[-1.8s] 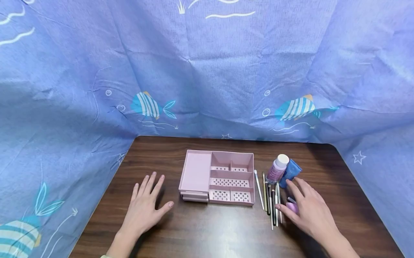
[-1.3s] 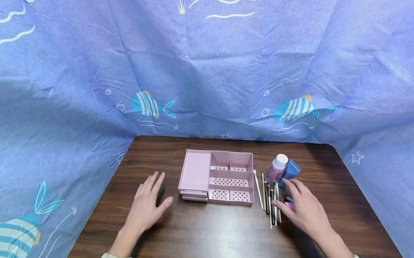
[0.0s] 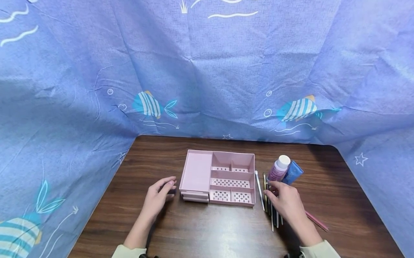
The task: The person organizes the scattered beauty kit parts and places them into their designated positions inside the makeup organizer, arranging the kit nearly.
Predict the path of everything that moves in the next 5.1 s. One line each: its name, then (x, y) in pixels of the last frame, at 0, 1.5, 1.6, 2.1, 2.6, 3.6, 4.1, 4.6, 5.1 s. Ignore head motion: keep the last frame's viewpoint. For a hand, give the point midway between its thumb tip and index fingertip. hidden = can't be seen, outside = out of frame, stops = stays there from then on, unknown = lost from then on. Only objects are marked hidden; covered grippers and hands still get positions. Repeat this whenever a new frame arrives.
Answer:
white makeup brush: (260, 191) (258, 191) (258, 191) (258, 191) (260, 186) (255, 176) (245, 173) (229, 172) (216, 173)
left hand: (172, 181) (181, 184) stops
right hand: (268, 188) (259, 193) (259, 193) (260, 191) (264, 187) (258, 177) (245, 175) (229, 174) (215, 174)

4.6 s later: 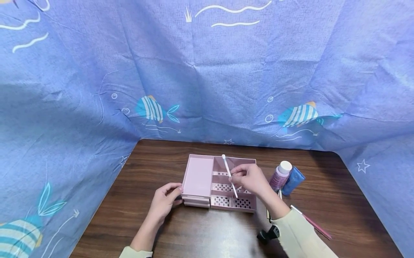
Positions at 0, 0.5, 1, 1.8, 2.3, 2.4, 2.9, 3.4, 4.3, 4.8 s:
white makeup brush: (230, 176) (217, 177) (211, 177) stops
gold-handled makeup brush: (263, 190) (263, 190) (263, 190) (263, 190) (263, 190) (263, 190) (263, 190) (263, 190) (263, 190) (277, 206)
right hand: (231, 178) (216, 178) (210, 176) (210, 176) (223, 179) (225, 179) (239, 183) (254, 185) (266, 195) (265, 197)

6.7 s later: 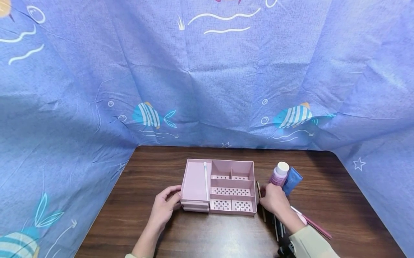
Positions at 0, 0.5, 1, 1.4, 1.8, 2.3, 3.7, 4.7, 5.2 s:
gold-handled makeup brush: (261, 201) (262, 199) (257, 200) (255, 205) (255, 205) (257, 205) (253, 186) (226, 181) (211, 179)
right hand: (264, 200) (265, 196) (260, 194) (259, 196) (259, 197) (259, 196) (256, 182) (226, 175) (212, 173)

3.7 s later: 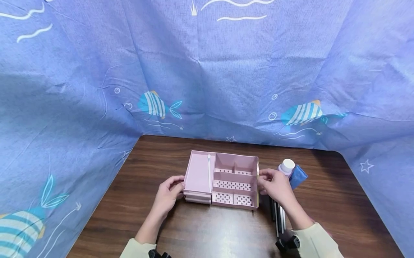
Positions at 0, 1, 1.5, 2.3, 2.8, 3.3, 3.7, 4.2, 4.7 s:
gold-handled makeup brush: (257, 183) (230, 176) (215, 173) (205, 170) (202, 171) (202, 173) stops
right hand: (260, 178) (231, 170) (216, 167) (206, 163) (203, 168) (203, 167) (202, 167) (205, 167) (207, 165)

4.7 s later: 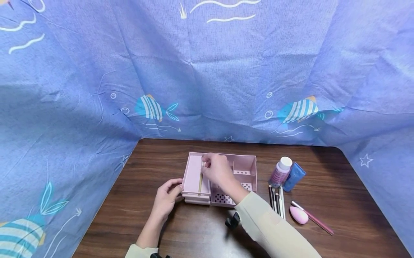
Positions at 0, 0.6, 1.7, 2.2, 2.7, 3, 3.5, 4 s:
right hand: (204, 166) (213, 169) (246, 176) (257, 182) (267, 191) (270, 194) (269, 198) (269, 198)

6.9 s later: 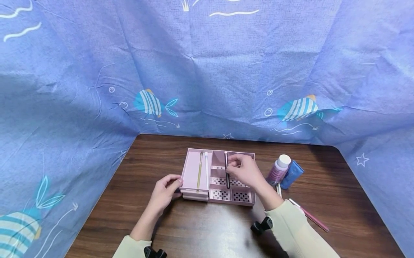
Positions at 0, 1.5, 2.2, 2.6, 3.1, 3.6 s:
black makeup brush: (227, 170) (205, 169) stops
right hand: (228, 165) (206, 164) (205, 162) (204, 162) (202, 167) (206, 170)

